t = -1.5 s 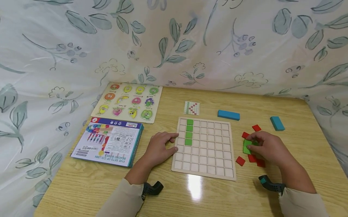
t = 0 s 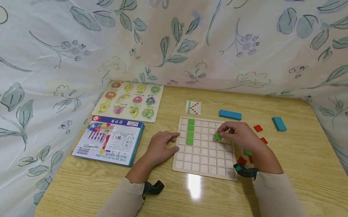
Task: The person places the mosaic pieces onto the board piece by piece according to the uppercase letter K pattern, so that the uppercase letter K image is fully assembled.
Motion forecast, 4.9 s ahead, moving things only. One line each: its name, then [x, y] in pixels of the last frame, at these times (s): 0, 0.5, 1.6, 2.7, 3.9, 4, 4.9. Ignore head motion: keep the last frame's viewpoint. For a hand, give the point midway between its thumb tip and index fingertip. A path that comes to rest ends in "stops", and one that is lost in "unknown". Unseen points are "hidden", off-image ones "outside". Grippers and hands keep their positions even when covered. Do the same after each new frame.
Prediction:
green square tile: [218, 137] [202, 140] [188, 148] stops
right hand: [220, 135] [204, 138] [189, 147] [192, 150] [235, 148] [238, 149] [248, 152]

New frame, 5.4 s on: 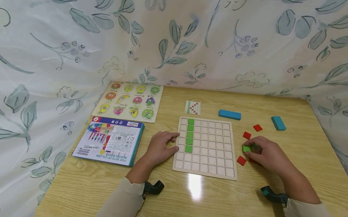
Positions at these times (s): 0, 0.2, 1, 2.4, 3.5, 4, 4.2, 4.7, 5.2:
green square tile: [246, 148] [244, 148] [219, 148] [189, 156] stops
right hand: [246, 150] [243, 149] [220, 151] [187, 158] [193, 157] [210, 152] [218, 151] [239, 147] [256, 145]

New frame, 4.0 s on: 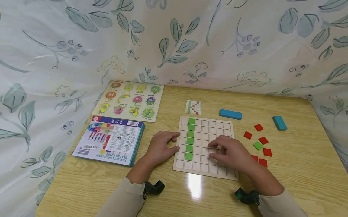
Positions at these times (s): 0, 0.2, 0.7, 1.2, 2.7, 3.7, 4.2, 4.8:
green square tile: [258, 145] [258, 145] [258, 145] [258, 145] [256, 144] [253, 144] [238, 146] [213, 151]
right hand: [211, 152] [219, 151] [240, 147] [257, 145] [258, 148] [254, 147] [239, 148] [215, 154]

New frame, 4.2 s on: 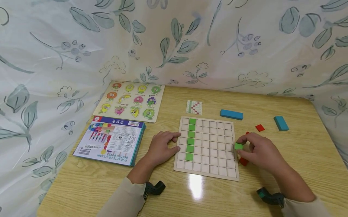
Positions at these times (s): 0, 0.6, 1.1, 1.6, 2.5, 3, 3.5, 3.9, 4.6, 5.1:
green square tile: [239, 146] [214, 151] [196, 158] [189, 163] stops
red square tile: [265, 163] [265, 163] [265, 163] [265, 163] [265, 163] [265, 163] [265, 163] [265, 163] [265, 164] [262, 157]
right hand: [239, 148] [215, 155] [195, 161] [189, 166] [191, 168] [220, 162] [249, 161] [265, 165] [268, 167] [265, 159]

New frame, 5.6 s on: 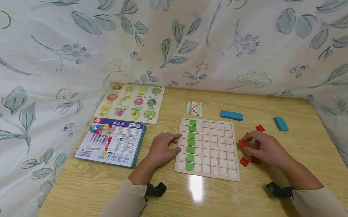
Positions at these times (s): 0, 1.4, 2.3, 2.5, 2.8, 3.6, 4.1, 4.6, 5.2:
red square tile: [243, 144] [222, 125] stops
red square tile: [260, 128] [260, 128] [260, 128] [260, 128] [260, 128] [260, 128] [258, 128] [249, 127] [227, 128]
right hand: [245, 146] [224, 126] [233, 126] [242, 127] [253, 128] [261, 129] [260, 130] [251, 129] [229, 130]

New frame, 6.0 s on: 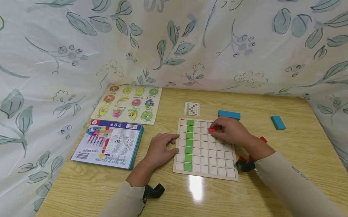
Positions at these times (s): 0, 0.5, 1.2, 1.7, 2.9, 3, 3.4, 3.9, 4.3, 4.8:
red square tile: hidden hidden hidden [247, 135] [237, 135] [234, 135] [223, 135] [211, 136] [205, 136] [204, 137]
right hand: [214, 132] [213, 133] [231, 133] [245, 137] [239, 136] [236, 136] [224, 137] [212, 138] [206, 138] [204, 139]

